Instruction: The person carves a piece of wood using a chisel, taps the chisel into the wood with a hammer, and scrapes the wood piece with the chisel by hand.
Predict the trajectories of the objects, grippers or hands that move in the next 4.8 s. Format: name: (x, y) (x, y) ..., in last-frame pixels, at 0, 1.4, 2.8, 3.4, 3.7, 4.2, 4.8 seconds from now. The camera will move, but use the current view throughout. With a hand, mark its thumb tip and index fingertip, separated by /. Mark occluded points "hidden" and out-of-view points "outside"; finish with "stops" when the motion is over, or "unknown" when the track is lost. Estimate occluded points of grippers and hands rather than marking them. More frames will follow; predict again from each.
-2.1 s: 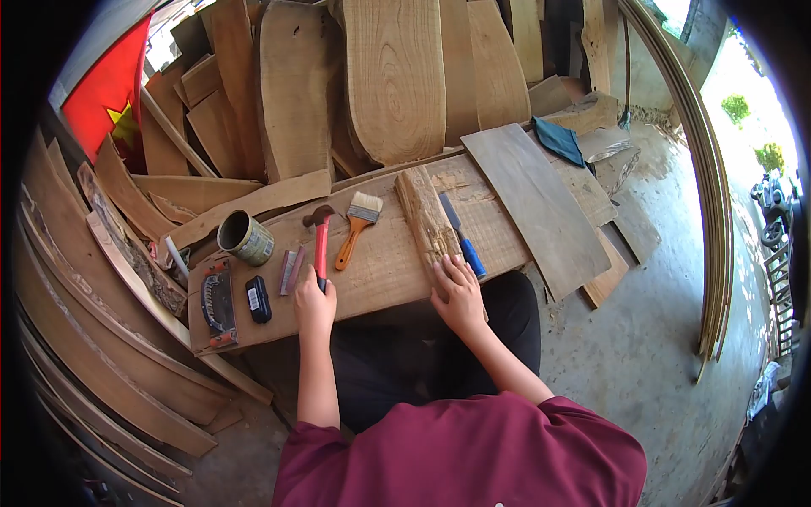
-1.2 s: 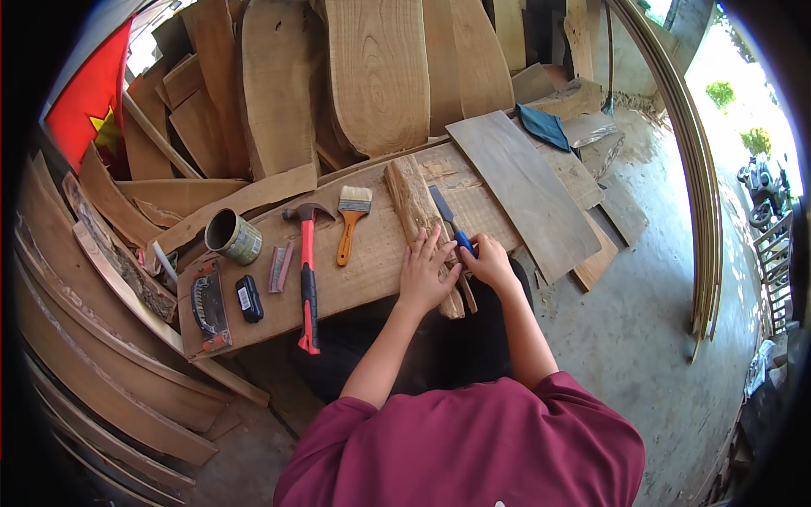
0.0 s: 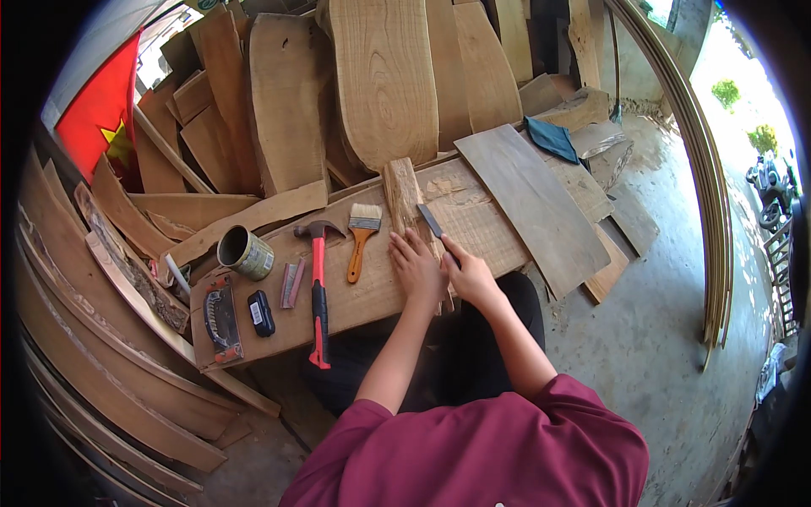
rough wood piece: (413, 228) (398, 201) stops
blue-handled chisel: (444, 238) (410, 192) (416, 178) (416, 176) (424, 193) (421, 185) (411, 189)
left hand: (438, 256)/(405, 229) (424, 222)/(392, 198) (427, 225)/(393, 200) (427, 226)/(393, 199) (425, 227)/(392, 200) (427, 225)/(393, 199) (420, 219)/(392, 198)
right hand: (445, 256)/(445, 237) (411, 206)/(410, 191) (420, 191)/(419, 178) (421, 188)/(421, 175) (429, 205)/(427, 189) (425, 201)/(422, 185) (411, 210)/(414, 192)

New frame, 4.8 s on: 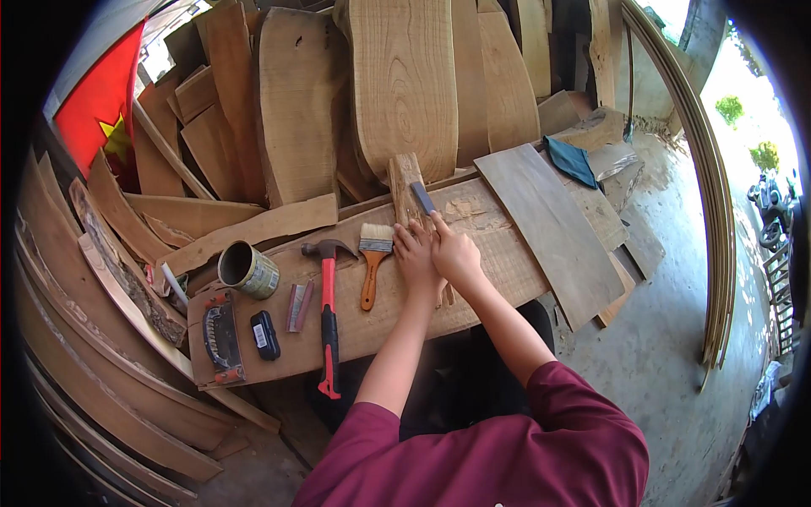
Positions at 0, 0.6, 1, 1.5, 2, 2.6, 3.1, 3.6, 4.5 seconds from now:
blue-handled chisel: (431, 210) (441, 211) (435, 196) (435, 192) (434, 187) (431, 179) (435, 186) (440, 197) (440, 197)
left hand: (438, 242)/(410, 220) (446, 248)/(410, 220) (448, 250)/(411, 221) (446, 251)/(411, 221) (445, 251)/(412, 220) (446, 251)/(412, 221) (446, 250)/(411, 221) (446, 250)/(412, 221) (454, 245)/(417, 218)
right hand: (431, 234)/(434, 215) (446, 228)/(445, 213) (439, 214)/(439, 197) (439, 206)/(439, 191) (440, 206)/(437, 189) (435, 195)/(434, 179) (442, 203)/(438, 186) (445, 214)/(441, 196) (444, 216)/(442, 197)

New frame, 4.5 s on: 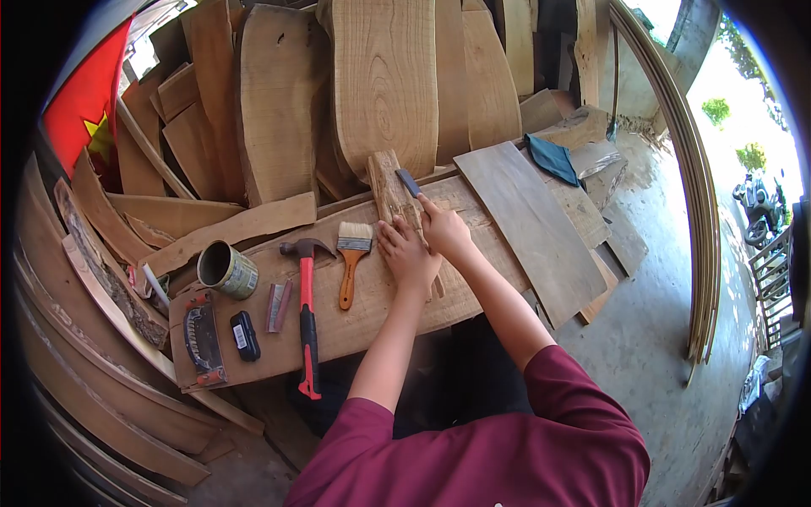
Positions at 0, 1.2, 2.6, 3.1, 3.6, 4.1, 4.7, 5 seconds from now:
blue-handled chisel: (418, 195) (417, 196) (415, 188) (410, 178) (416, 181) (418, 184) (409, 179) (411, 185)
right hand: (423, 214)/(421, 195) (422, 216)/(421, 197) (418, 205)/(416, 186) (414, 194)/(413, 177) (421, 195)/(418, 180) (422, 199)/(420, 183) (411, 197)/(411, 179) (412, 200)/(412, 182)

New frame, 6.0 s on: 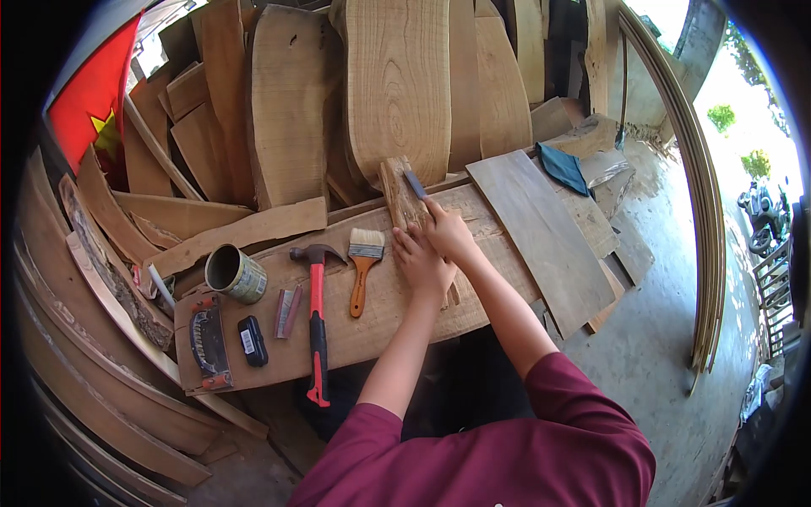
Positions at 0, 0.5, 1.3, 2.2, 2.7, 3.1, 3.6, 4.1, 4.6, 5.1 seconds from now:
rough wood piece: (413, 224) (413, 223) (415, 225) (441, 278) (441, 278) (433, 260) (438, 260) (464, 248) (441, 244) (429, 209)
blue-handled chisel: (423, 198) (430, 200) (441, 219) (454, 320) (379, 388) (375, 355) (394, 354) (410, 355) (410, 343) (417, 259)
left hand: (444, 251)/(410, 224) (446, 252)/(410, 224) (446, 251)/(410, 224) (468, 345)/(458, 345) (391, 408)/(384, 396) (387, 381)/(373, 373) (395, 377)/(394, 373) (411, 379)/(408, 375) (412, 367)/(404, 354) (417, 284)/(407, 263)
right hand: (425, 214)/(425, 195) (434, 218)/(433, 200) (447, 235)/(444, 216) (454, 372)/(484, 325) (432, 416)/(427, 385) (415, 346)/(424, 299) (441, 339)/(449, 302) (488, 302)/(500, 286) (460, 309)/(471, 277) (433, 268)/(447, 237)

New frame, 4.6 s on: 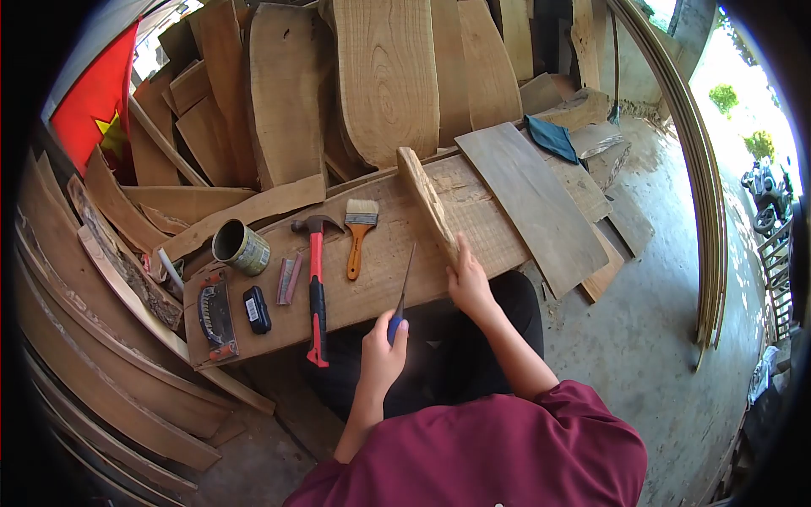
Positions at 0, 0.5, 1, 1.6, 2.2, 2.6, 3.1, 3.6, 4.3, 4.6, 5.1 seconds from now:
rough wood piece: (430, 207) (418, 177) (417, 175) (421, 193) (421, 193) (421, 193) (421, 193) (421, 193) (421, 185) stops
blue-handled chisel: (402, 299) (405, 220) (403, 237) (402, 252) (402, 249) (402, 250) (405, 251) (405, 249) (402, 252) (404, 252) (402, 212)
left hand: (404, 322)/(397, 311) (405, 242)/(397, 224) (407, 260)/(398, 244) (406, 271)/(397, 254) (405, 270)/(397, 253) (406, 270)/(398, 254) (407, 270)/(399, 252) (406, 270)/(400, 252) (405, 273)/(398, 254) (406, 272)/(398, 255) (403, 236)/(393, 222)
right hand: (450, 269)/(460, 238) (424, 231)/(436, 202) (431, 225)/(449, 200) (535, 347)/(540, 336) (698, 376)/(666, 368) unknown

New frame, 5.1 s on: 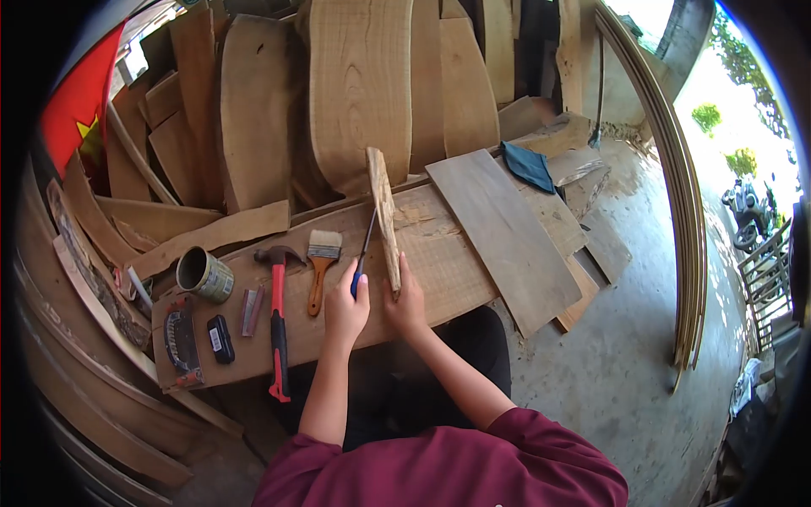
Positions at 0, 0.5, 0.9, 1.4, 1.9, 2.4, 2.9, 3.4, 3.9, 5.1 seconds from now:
blue-handled chisel: (364, 250) (365, 238) (372, 244) (371, 243) (372, 245) (374, 249) (374, 251) (373, 251) (371, 239) (368, 215)
left hand: (363, 276)/(354, 259) (369, 260)/(362, 244) (378, 269)/(367, 254) (374, 265)/(365, 248) (376, 267)/(366, 249) (380, 272)/(369, 253) (378, 276)/(367, 255) (376, 276)/(368, 253) (373, 265)/(367, 240) (367, 246)/(362, 219)

